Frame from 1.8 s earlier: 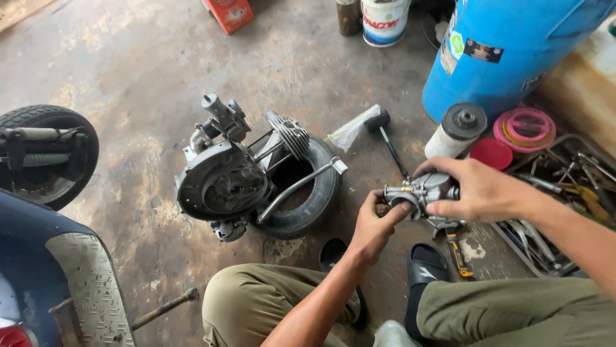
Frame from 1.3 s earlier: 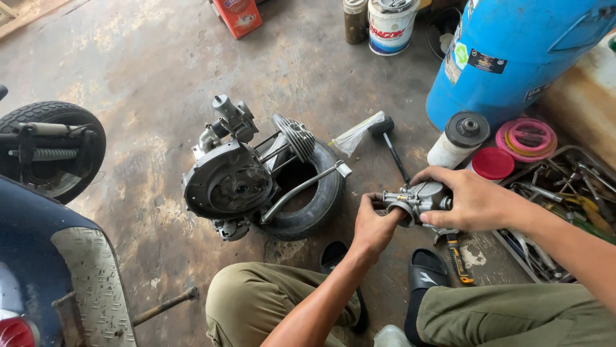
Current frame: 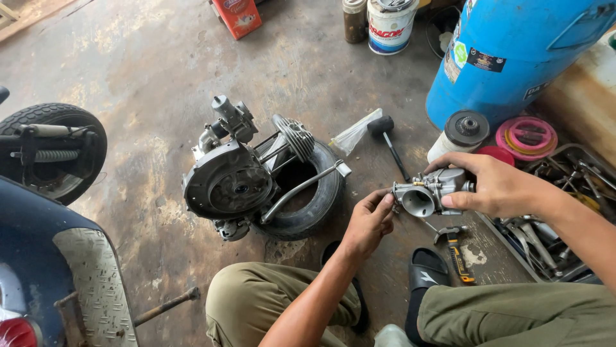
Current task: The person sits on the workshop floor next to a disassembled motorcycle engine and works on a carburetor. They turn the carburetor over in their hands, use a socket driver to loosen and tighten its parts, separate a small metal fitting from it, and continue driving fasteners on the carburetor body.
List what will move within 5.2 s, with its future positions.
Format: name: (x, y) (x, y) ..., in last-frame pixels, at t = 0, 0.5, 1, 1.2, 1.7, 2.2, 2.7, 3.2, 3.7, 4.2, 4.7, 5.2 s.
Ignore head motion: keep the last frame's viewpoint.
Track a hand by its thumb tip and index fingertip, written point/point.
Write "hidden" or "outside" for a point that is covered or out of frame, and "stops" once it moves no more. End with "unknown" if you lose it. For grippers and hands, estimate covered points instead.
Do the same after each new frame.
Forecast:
silver carburetor body: (430, 195) (431, 191) (443, 168) (446, 167) (447, 165) (453, 159) (463, 133) (430, 159) (425, 171) (422, 179) (426, 208) (406, 180)
small metal throttle slide with needle: (391, 195) (384, 187) (372, 173) (372, 173) (374, 175) (362, 174) (361, 170) (358, 168) (363, 172) (356, 175) (360, 180) (351, 169)
left hand: (388, 197)/(396, 191) (379, 191)/(388, 188) (361, 176)/(366, 174) (361, 174)/(367, 172) (368, 179)/(367, 168) (354, 172)/(356, 171) (362, 170)/(368, 170) (361, 170)/(364, 162) (374, 176)/(381, 168) (366, 177)/(374, 177) (368, 183)/(380, 181) (362, 171)/(358, 153)
right hand: (448, 205)/(432, 176) (453, 200)/(432, 171) (472, 177)/(443, 147) (477, 177)/(443, 143) (477, 176)/(445, 141) (475, 169)/(451, 134) (472, 160)/(467, 111) (436, 193)/(443, 137) (432, 203)/(435, 149) (428, 210)/(434, 164) (410, 226)/(441, 200) (413, 211)/(412, 160)

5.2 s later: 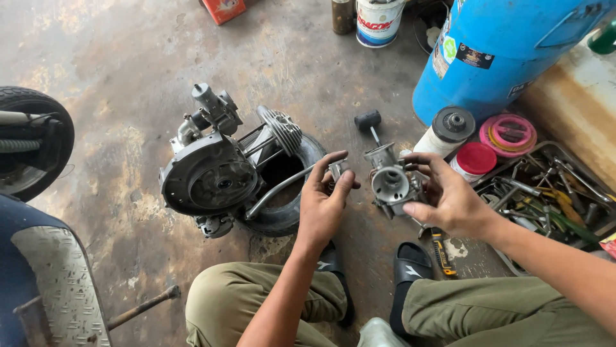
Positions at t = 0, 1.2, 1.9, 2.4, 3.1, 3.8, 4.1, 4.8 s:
silver carburetor body: (394, 182) (401, 165) (399, 168) (402, 171) (399, 175) (384, 193) (380, 194) (432, 141)
small metal throttle slide with needle: (338, 171) (354, 170) (356, 179) (356, 183) (351, 186) (350, 187) (350, 188) (339, 173)
left hand: (349, 173)/(345, 154) (360, 182)/(357, 149) (363, 186)/(364, 163) (362, 183)/(370, 176) (362, 181)/(364, 176) (363, 193)/(345, 179) (362, 196)/(349, 185) (350, 174)/(348, 170)
right hand: (401, 215)/(400, 161) (415, 171)/(406, 151) (415, 178)/(409, 152) (415, 183)/(406, 152) (414, 191)/(406, 151) (385, 224)/(392, 175) (393, 215)/(394, 170) (441, 161)/(450, 125)

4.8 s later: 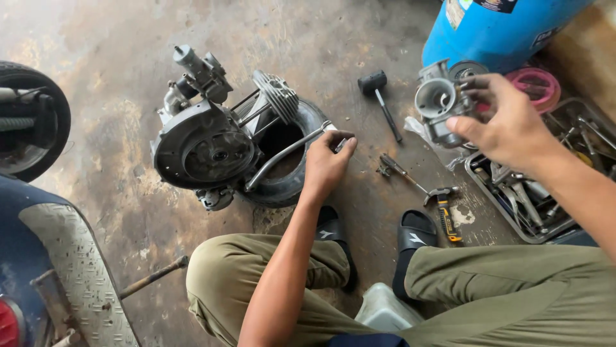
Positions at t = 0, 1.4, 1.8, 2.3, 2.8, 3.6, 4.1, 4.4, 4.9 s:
silver carburetor body: (442, 104) (608, 197) (602, 200) (532, 177) (465, 174) (421, 171) (421, 165) stops
small metal throttle slide with needle: (341, 145) hidden hidden hidden hidden hidden (359, 166) stops
small white jar with red lid: hidden (501, 116) (501, 116) (449, 139) (363, 169) (366, 173) (361, 168) stops
left hand: (353, 144)/(350, 140) (491, 137)/(467, 112) (488, 134)/(473, 115) (435, 164)/(422, 122) (361, 187)/(344, 159) (374, 161)/(356, 152) (350, 168)/(344, 152) (356, 179)/(344, 160) (360, 183)/(344, 161)
right hand: (452, 126)/(464, 85) outside (614, 225)/outside (549, 195)/(546, 168) (481, 192)/(476, 163) (436, 185)/(432, 160) (435, 177)/(430, 154) (430, 177)/(428, 150) (431, 179)/(427, 151)

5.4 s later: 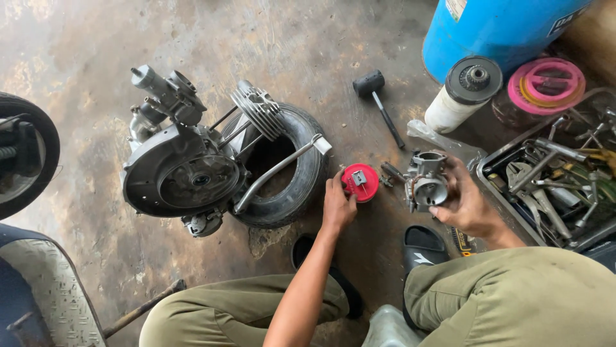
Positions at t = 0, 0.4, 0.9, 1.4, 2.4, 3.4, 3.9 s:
silver carburetor body: (426, 182) (430, 175) (423, 177) (404, 199) (404, 194) (363, 164) (354, 177)
left hand: (356, 197)/(342, 172) (350, 196)/(340, 170) (373, 164)/(382, 171) (375, 206)/(383, 211) (375, 217)/(358, 188) (327, 162)/(332, 151) (333, 153)/(322, 148)
right hand: (429, 213)/(433, 158) (438, 208)/(441, 158) (441, 191)/(425, 148) (410, 221)/(399, 173) (384, 232)/(428, 133) (349, 191)/(364, 136) (387, 143)/(390, 145)

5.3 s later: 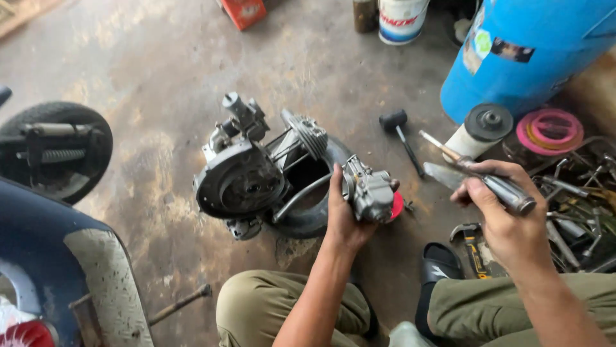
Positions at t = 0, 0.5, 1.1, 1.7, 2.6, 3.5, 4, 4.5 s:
silver carburetor body: (367, 191) (368, 198) (371, 194) (373, 186) (346, 177) stops
metal-handled screwdriver: (478, 173) (446, 176) (439, 183) (436, 184) (400, 229) (403, 239) (397, 242) (402, 231)
left hand: (334, 166)/(381, 170) (335, 180)/(382, 181) (349, 174)/(393, 174) (347, 171)/(370, 165) (327, 172)/(325, 156) (331, 172)/(323, 153) stops
right hand: (474, 187)/(474, 171) (437, 206)/(438, 182) (428, 218)/(430, 191) (439, 216)/(442, 193) (407, 241)/(400, 226) (409, 237)/(394, 238) (397, 243)/(400, 263) (394, 239)/(402, 228)

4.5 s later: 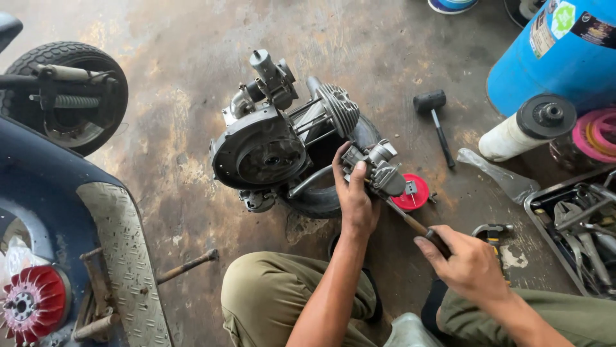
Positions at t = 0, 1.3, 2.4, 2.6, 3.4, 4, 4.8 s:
silver carburetor body: (374, 169) (370, 169) (372, 169) (373, 169) (373, 169) (372, 170) (418, 201)
metal-handled screwdriver: (429, 234) (423, 234) (428, 233) (429, 235) (428, 237) (449, 235) (461, 220)
left hand: (363, 167)/(350, 144) (355, 166)/(344, 142) (356, 169)/(344, 145) (357, 170)/(345, 145) (358, 169)/(345, 145) (357, 168)/(344, 147) (398, 189)/(402, 160)
right hand: (421, 244)/(432, 233) (426, 247)/(425, 234) (433, 248)/(433, 233) (429, 250)/(438, 233) (429, 253)/(435, 241) (447, 248)/(453, 236) (425, 245)/(439, 212)

